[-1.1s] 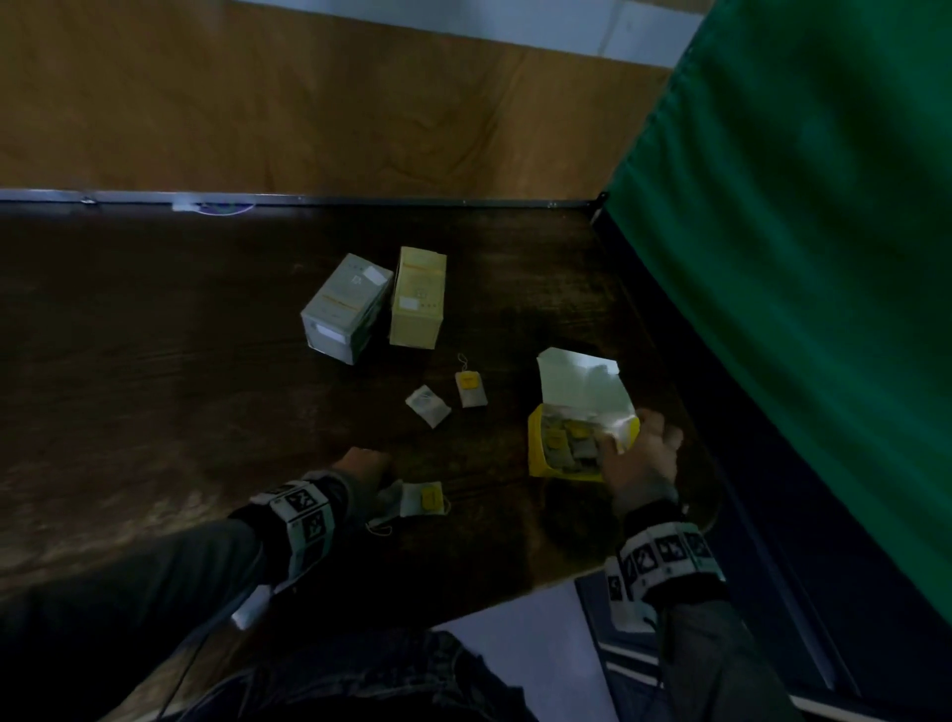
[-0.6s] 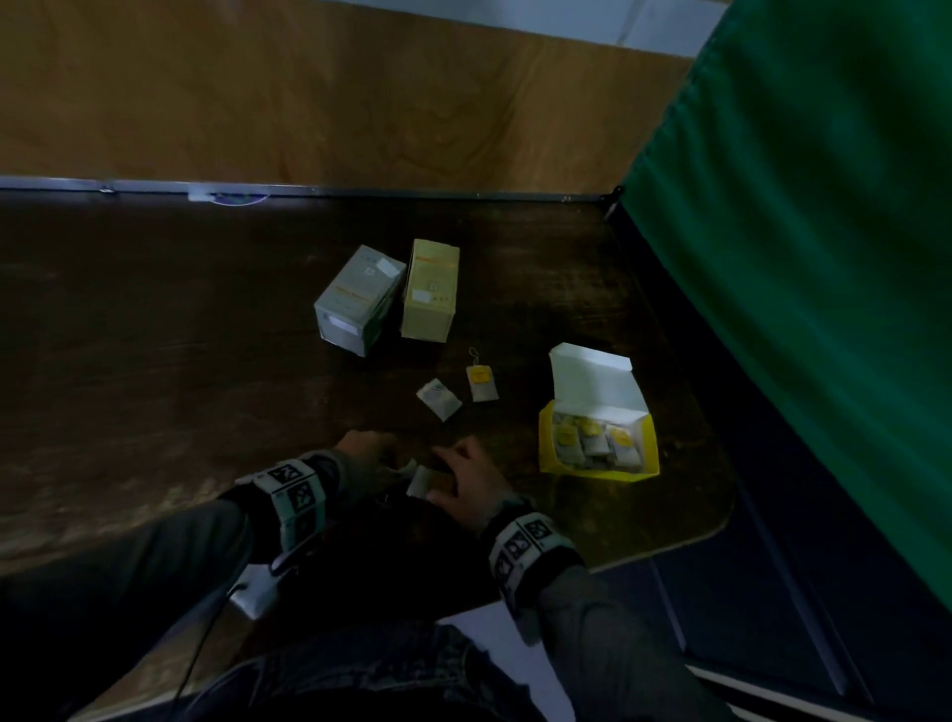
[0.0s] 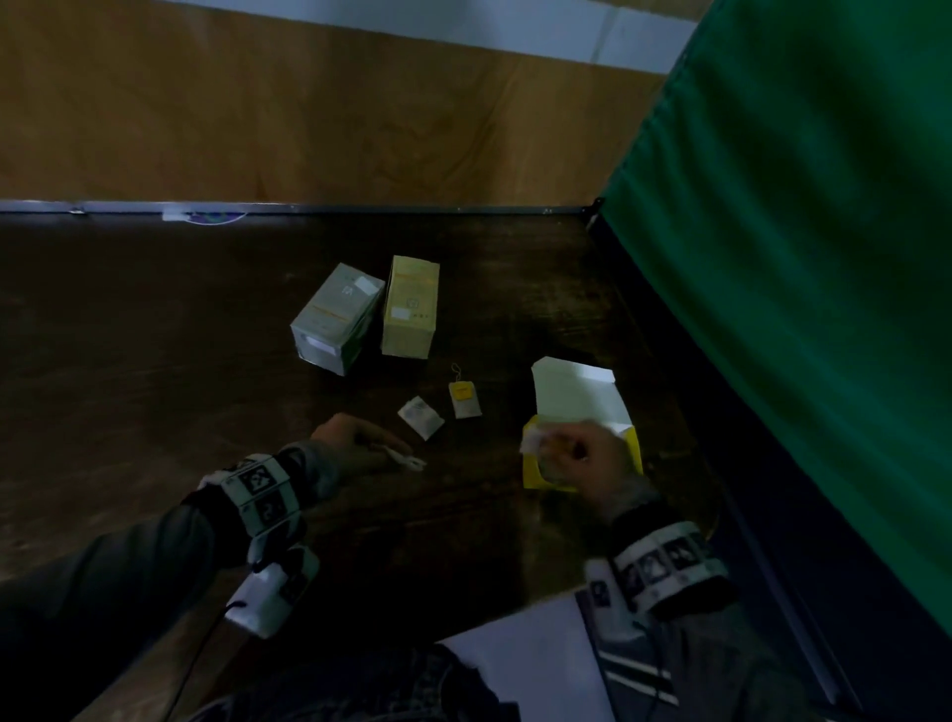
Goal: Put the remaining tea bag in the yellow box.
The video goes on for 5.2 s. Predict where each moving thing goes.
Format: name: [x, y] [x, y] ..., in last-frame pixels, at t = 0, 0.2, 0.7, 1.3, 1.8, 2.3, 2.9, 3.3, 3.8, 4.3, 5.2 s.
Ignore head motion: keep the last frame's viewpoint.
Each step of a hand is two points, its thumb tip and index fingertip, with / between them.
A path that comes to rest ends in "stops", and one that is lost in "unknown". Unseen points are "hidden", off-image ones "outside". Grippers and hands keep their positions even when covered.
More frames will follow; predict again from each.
tea bag with yellow tag: [535, 439] [590, 449] hidden hidden hidden hidden hidden hidden hidden hidden hidden
tea bag with yellow tag: [405, 460] [433, 454] [472, 455] [578, 454] hidden hidden hidden hidden hidden hidden hidden
white tea bag: [421, 417] [421, 417] [425, 417] [430, 418] [417, 428] [512, 450] hidden hidden hidden hidden hidden
tea bag with yellow tag and string: [464, 399] [464, 399] [464, 399] [464, 399] [464, 399] [464, 399] [464, 399] [460, 401] [457, 406] [525, 416] hidden
left hand: [391, 463]/[408, 460] [418, 443]/[434, 443] [471, 454]/[482, 433] [438, 421]/[435, 409] [415, 427]/[404, 409] [504, 434]/[517, 424] [459, 403]/[456, 372] [456, 404]/[447, 388] [445, 413]/[468, 403] [518, 424]/[512, 416] [564, 407]/[564, 362]
right hand: [541, 447]/[535, 429] [607, 440]/[598, 416] [564, 431]/[562, 413] [567, 460]/[575, 449] [541, 498]/[545, 475] [514, 445]/[508, 440] [545, 431]/[546, 440] [535, 433]/[540, 432] [507, 422]/[511, 411] [515, 417]/[512, 411] [675, 399]/[658, 409]

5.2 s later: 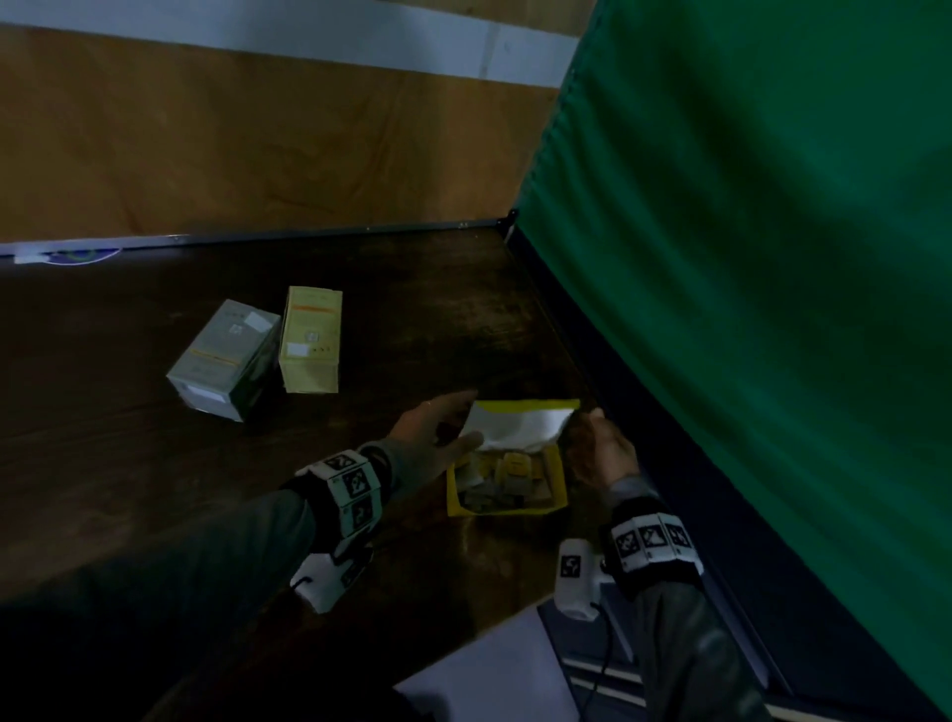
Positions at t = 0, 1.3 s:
yellow tea box: [509, 469] [465, 467]
left hand: [475, 434]/[473, 386] [436, 504]/[467, 438]
right hand: [588, 412]/[576, 422] [492, 474]/[508, 447]

